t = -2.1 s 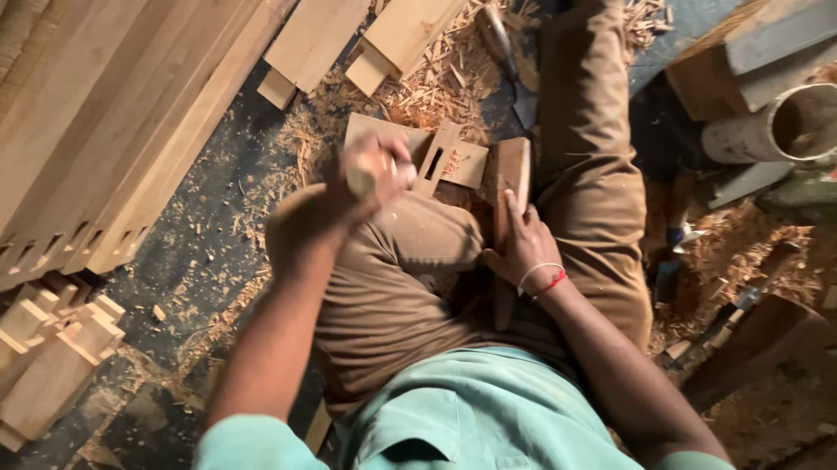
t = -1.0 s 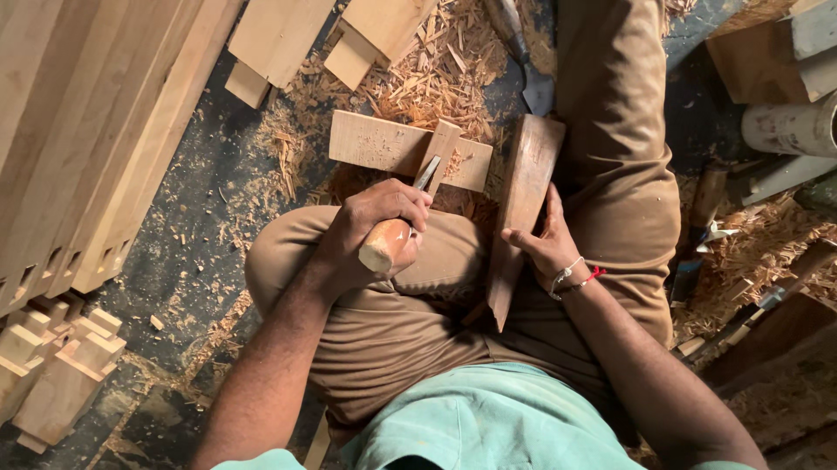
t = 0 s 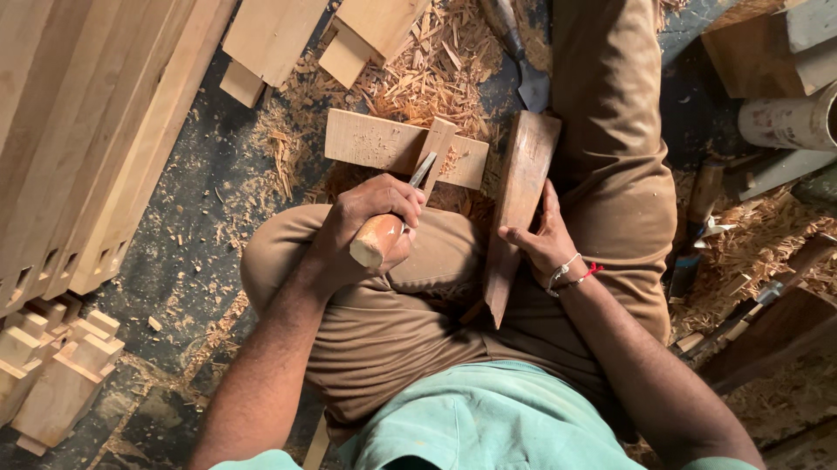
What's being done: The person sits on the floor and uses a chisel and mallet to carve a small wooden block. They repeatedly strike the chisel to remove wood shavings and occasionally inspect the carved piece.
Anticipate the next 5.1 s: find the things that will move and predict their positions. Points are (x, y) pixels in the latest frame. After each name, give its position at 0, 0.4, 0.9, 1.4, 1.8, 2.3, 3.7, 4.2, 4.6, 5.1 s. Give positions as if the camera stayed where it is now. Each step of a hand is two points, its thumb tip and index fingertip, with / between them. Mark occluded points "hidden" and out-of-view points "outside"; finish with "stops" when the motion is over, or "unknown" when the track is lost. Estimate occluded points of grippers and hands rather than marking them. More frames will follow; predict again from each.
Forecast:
narrow chisel with orange wooden handle: (391, 219) (391, 220) (390, 219) (414, 194) (465, 121) (444, 136) (465, 115) (478, 105) (486, 98) (393, 129)
flat wooden mallet: (520, 209) (520, 208) (519, 209) (565, 176) (544, 183) (617, 229) (518, 108) (502, 126) (723, 125) (625, 87)
left hand: (411, 232)/(410, 221) (412, 232)/(409, 223) (413, 232)/(410, 221) (439, 203)/(439, 185) (487, 136)/(479, 132) (458, 152)/(454, 141) (473, 99)/(474, 119) (478, 86)/(477, 111) (499, 113)/(480, 117) (436, 144)/(424, 132)

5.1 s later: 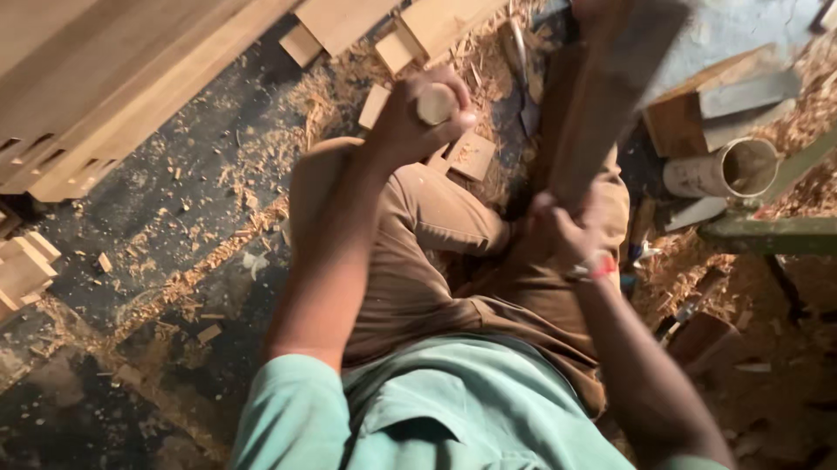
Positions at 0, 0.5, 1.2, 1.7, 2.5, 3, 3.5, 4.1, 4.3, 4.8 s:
narrow chisel with orange wooden handle: (435, 107) (453, 199) (457, 205) (470, 208) (449, 177) hidden hidden (467, 123) (423, 80) (409, 132)
flat wooden mallet: (608, 111) (502, 189) (500, 192) (496, 192) (500, 164) (528, 118) (526, 123) (622, 183) (581, 201) (577, 212)
left hand: (467, 126)/(459, 115) (456, 218)/(466, 209) (468, 219)/(472, 218) (485, 230)/(481, 229) (470, 170)/(479, 153) (496, 136)/(497, 118) (506, 125)/(506, 122) (482, 133)/(471, 140) (458, 95)/(448, 81) (428, 143)/(424, 124)
right hand: (544, 195)/(565, 172) (485, 219)/(486, 227) (481, 225)/(481, 230) (479, 224)/(478, 229) (540, 237)/(572, 178) (554, 203)/(594, 168) (564, 214)/(593, 174) (589, 265)/(596, 238) (564, 265)/(572, 245) (564, 279)/(571, 259)

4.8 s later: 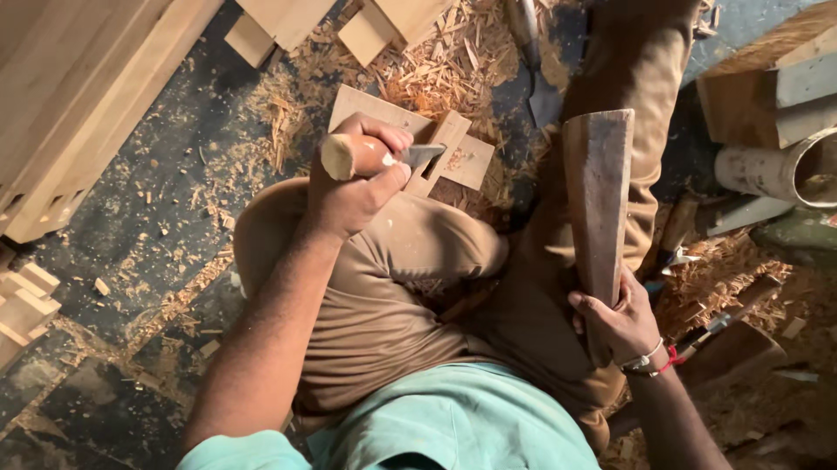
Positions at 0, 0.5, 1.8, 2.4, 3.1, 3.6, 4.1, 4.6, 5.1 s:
narrow chisel with orange wooden handle: (377, 157) (376, 149) (427, 123) (450, 130) (477, 114) (481, 117) (475, 117) (423, 160) (443, 234)
flat wooden mallet: (599, 215) (602, 218) (421, 106) (514, 129) (546, 106) (608, 110) (554, 128) (545, 187) (516, 198)
left hand: (402, 166)/(394, 146) (401, 163)/(393, 142) (449, 146)/(447, 106) (466, 151)/(468, 127) (496, 133)/(480, 122) (503, 131)/(489, 127) (486, 140)/(480, 101) (447, 162)/(449, 160) (455, 263)/(467, 260)
right hand: (576, 296)/(588, 270) (581, 296)/(592, 268) (572, 243)/(548, 135) (567, 252)/(549, 227) (575, 250)/(627, 168) (598, 252)/(665, 185) (577, 256)/(622, 183) (521, 241)/(525, 225) (496, 241)/(504, 221)

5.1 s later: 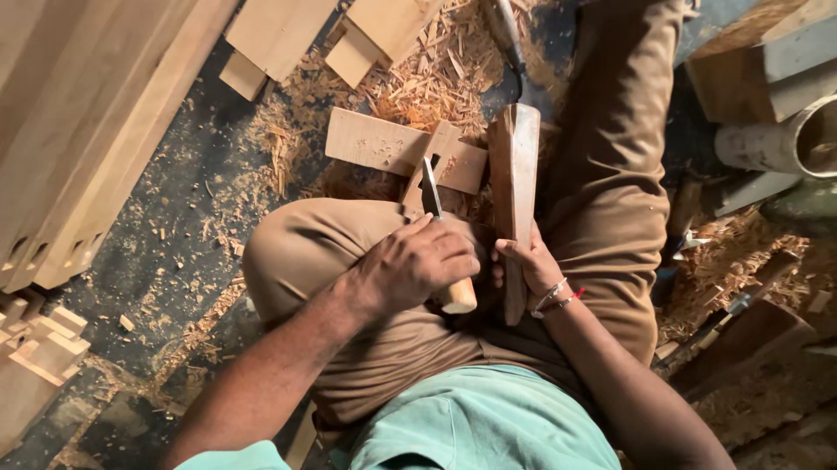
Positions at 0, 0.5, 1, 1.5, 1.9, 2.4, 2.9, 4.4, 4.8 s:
narrow chisel with orange wooden handle: (443, 242) (449, 241) (446, 234) (461, 192) (472, 160) (486, 122) (463, 95) (488, 112) (495, 129)
flat wooden mallet: (515, 198) (514, 201) (541, 175) (463, 216) (518, 131) (582, 181) (801, 295) (795, 349) (788, 248)
left hand: (458, 269)/(469, 265) (461, 274)/(473, 264) (452, 266)/(466, 249) (431, 176)/(435, 146) (457, 147)/(463, 130) (485, 130)/(481, 127) (484, 128)/(475, 94) (469, 94)/(507, 99) (477, 106)/(513, 114)
right hand: (499, 242)/(506, 222) (498, 248)/(506, 225) (520, 265)/(571, 215) (555, 294)/(556, 260) (565, 257)/(598, 210) (566, 275)/(624, 231) (705, 320)/outside (672, 332)/outside (645, 297)/(787, 224)

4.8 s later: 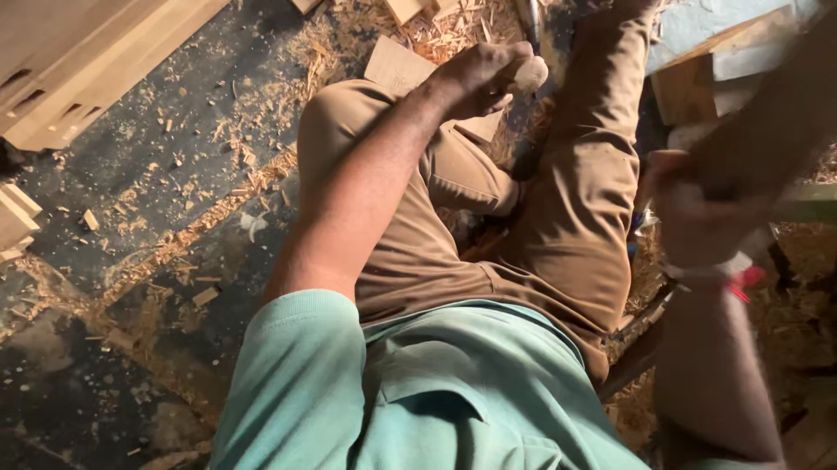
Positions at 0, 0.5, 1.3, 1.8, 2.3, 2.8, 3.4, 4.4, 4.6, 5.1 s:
narrow chisel with orange wooden handle: (526, 74) (500, 28) (493, 21) (481, 27) (503, 73) (489, 80) hidden hidden (487, 79) (461, 78)
flat wooden mallet: (765, 124) (707, 85) (788, 113) (790, 161) (747, 76) (673, 64) (553, 84) (539, 76) (607, 74) (542, 84)
left hand: (522, 41)/(538, 71) (523, 40)/(520, 60) (509, 59)/(502, 48) (499, 63)/(495, 38) (501, 86)/(504, 70) (492, 96)/(488, 76) (493, 101)/(477, 97) (488, 105)/(477, 94) (489, 95)/(481, 81) (485, 105)/(472, 95)
right hand: (656, 182)/(761, 114) (635, 170)/(721, 97) (688, 168)/(759, 138) (696, 191)/(777, 157) (621, 181)/(684, 127) (604, 188)/(719, 139) (567, 179)/(596, 127) (565, 183)/(590, 113) (582, 175)/(653, 123) (566, 188)/(589, 126)

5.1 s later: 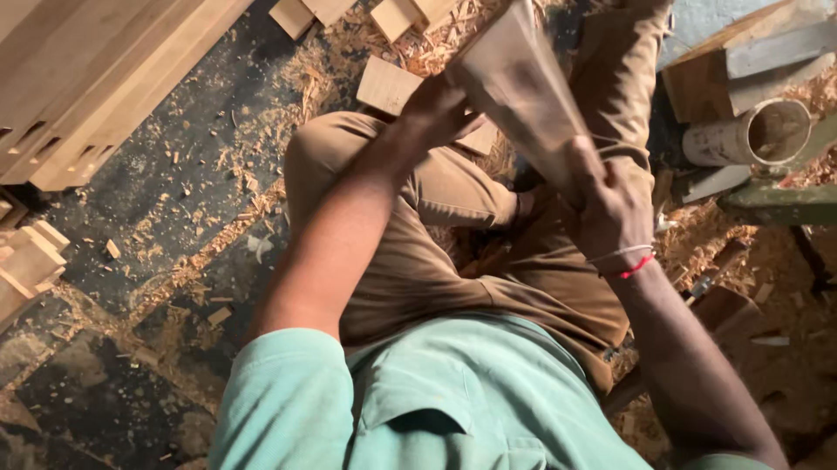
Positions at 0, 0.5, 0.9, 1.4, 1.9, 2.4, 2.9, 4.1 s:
narrow chisel with orange wooden handle: (458, 87) (438, 86) (424, 85) (429, 87) (450, 50) stops
flat wooden mallet: (526, 104) (541, 211) (538, 189) (538, 189) (538, 189) (538, 189) (539, 189) (570, 66)
wide chisel with dark handle: (529, 40) (529, 40) (529, 40) (535, 34) outside (496, 3) (496, 33) (467, 72)
left hand: (482, 115)/(469, 105) (436, 17)/(415, 4) (424, 96)/(426, 27) (448, 45)/(420, 34) (483, 52)/(457, 47) (505, 81)/(483, 80) (502, 98)/(479, 98) (489, 102)/(474, 98)
right hand: (564, 200)/(583, 139) (541, 249)/(549, 215) (542, 120)/(553, 111) (523, 79)/(535, 77) (445, 165)/(453, 117) (509, 233)/(541, 185) (497, 259)/(530, 197) (578, 176)/(622, 95)

